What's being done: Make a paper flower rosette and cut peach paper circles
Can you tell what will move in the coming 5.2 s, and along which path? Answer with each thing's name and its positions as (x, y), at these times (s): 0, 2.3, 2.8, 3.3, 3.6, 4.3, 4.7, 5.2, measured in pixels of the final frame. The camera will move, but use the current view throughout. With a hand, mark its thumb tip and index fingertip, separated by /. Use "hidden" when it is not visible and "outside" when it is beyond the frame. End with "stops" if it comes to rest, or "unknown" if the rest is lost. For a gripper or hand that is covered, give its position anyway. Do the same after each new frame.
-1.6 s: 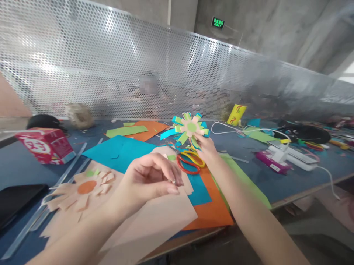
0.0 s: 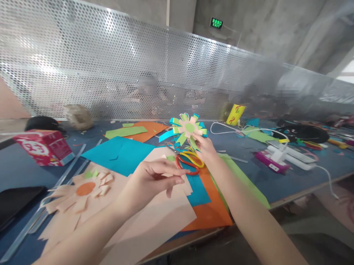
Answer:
blue, green and peach paper rosette: (190, 127) (185, 126) (187, 126) (176, 133) (173, 138) (181, 154) (185, 164) (188, 184)
yellow hot glue gun: hidden hidden hidden (207, 153) (207, 153) (207, 154) (204, 143) (195, 140)
right hand: (190, 132)/(194, 131) (190, 134)/(190, 130) (190, 132)/(191, 131) (179, 140)/(179, 139) (177, 142)/(177, 141) (204, 159)/(211, 162) (203, 151)/(204, 150) (192, 144)/(194, 149)

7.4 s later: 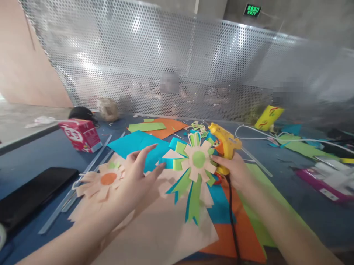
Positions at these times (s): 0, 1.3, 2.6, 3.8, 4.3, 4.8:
blue, green and peach paper rosette: (199, 159) (192, 165) (191, 166) (195, 177) (187, 163) (185, 160)
yellow hot glue gun: (226, 141) (221, 144) (220, 145) hidden (219, 152) hidden
left hand: (163, 162)/(156, 146) (184, 171)/(177, 168) (181, 170)/(176, 168) (175, 177)/(174, 178) (174, 165)/(170, 164) (174, 164)/(168, 164)
right hand: (210, 156)/(214, 147) (205, 160)/(210, 151) (207, 162)/(212, 154) unknown

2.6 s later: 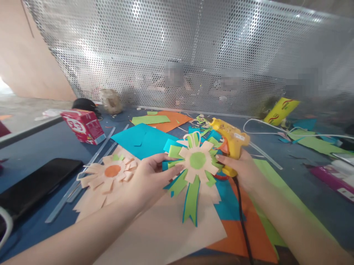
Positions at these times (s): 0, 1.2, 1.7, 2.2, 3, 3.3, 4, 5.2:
blue, green and peach paper rosette: (197, 160) (203, 172) (193, 156) (191, 153) (202, 153) (201, 155) (203, 159) (202, 171)
yellow hot glue gun: (231, 138) hidden (226, 146) hidden hidden hidden hidden hidden
left hand: (188, 163)/(182, 162) (181, 171)/(180, 172) (180, 159)/(175, 157) (180, 157)/(174, 157) (180, 157)/(179, 158) (179, 157)/(172, 166) (172, 159)/(172, 164) (181, 183)/(183, 178)

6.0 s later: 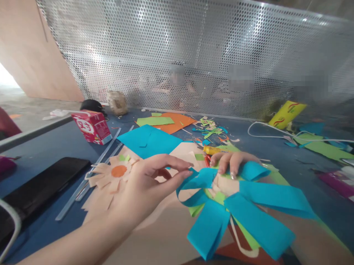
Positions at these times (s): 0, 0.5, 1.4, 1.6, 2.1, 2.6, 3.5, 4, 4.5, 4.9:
blue, green and peach paper rosette: (228, 190) (240, 178) (247, 156) (245, 146) (238, 135) (234, 137) (208, 159) (208, 166) (212, 181) (213, 189)
yellow hot glue gun: (212, 150) (212, 150) (212, 150) (212, 150) (212, 150) (212, 150) (212, 150) (231, 161) (277, 134) (272, 145)
left hand: (188, 171)/(187, 168) (186, 183)/(201, 177) (193, 206)/(200, 190) (191, 208)/(198, 201) outside outside (205, 155)/(201, 155) (205, 156)/(197, 143) (206, 168)/(201, 150) (208, 173)/(201, 144)
right hand: (239, 183)/(235, 178) (259, 159)/(245, 161) (248, 150)/(246, 143) (246, 145)/(246, 138) (244, 138)/(249, 136) (241, 141)/(244, 139) (234, 153)/(237, 143) (229, 160)/(241, 165) (268, 148)/(260, 134) (262, 163)/(255, 151)

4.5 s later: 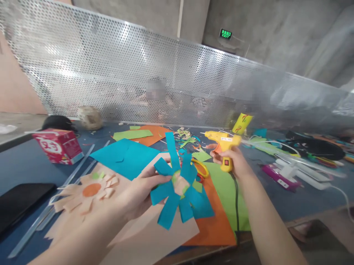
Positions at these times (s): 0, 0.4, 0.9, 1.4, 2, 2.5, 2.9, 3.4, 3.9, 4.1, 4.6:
blue, green and peach paper rosette: (180, 185) (181, 191) (183, 196) (185, 197) (185, 197) (185, 197) (184, 196) (185, 198) (185, 198) (185, 197) (182, 191)
yellow hot glue gun: (225, 142) (219, 151) (215, 154) (215, 153) (218, 153) (218, 153) (214, 154) (216, 153) (216, 153) (217, 154) (212, 159)
left hand: (174, 175)/(172, 160) (175, 178)/(172, 155) (178, 183)/(169, 158) (178, 185)/(172, 159) (179, 184)/(170, 159) (177, 185)/(170, 159) (179, 182)/(169, 158) (181, 184)/(167, 159) (181, 185)/(168, 160) (181, 183)/(169, 158) (176, 178)/(165, 154)
right hand: (220, 153)/(215, 143) (214, 165)/(208, 156) (211, 171)/(210, 168) (211, 169)/(211, 170) (213, 168)/(215, 171) (215, 168)/(215, 171) (215, 171)/(210, 168) (215, 170)/(213, 172) (215, 170)/(214, 172) (215, 170)/(215, 172) (216, 176)/(214, 174)

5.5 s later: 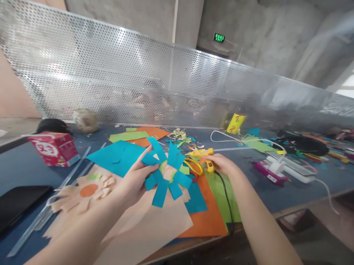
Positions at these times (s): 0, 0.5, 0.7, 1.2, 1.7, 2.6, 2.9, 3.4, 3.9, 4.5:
blue, green and peach paper rosette: (168, 172) (167, 167) (166, 166) (182, 129) (182, 139) (177, 147) (175, 149) (173, 151) (172, 153) (171, 154)
yellow hot glue gun: (203, 155) (193, 163) (193, 163) (193, 163) hidden hidden hidden hidden hidden hidden
left hand: (161, 163)/(149, 145) (156, 160)/(149, 143) (156, 159)/(147, 144) (146, 150)/(154, 150) (147, 153)/(152, 155) (155, 164)/(156, 166) (154, 166)/(153, 165) (151, 168)/(154, 161) (151, 171)/(153, 164) (152, 170)/(154, 164)
right hand: (202, 158)/(204, 159) (194, 162)/(188, 151) (180, 168)/(173, 161) (187, 136)/(187, 138) (187, 144)/(189, 141) (183, 150)/(185, 149) (182, 152)/(182, 149) (180, 154)/(180, 149) (179, 156)/(178, 152) (178, 157)/(177, 153)

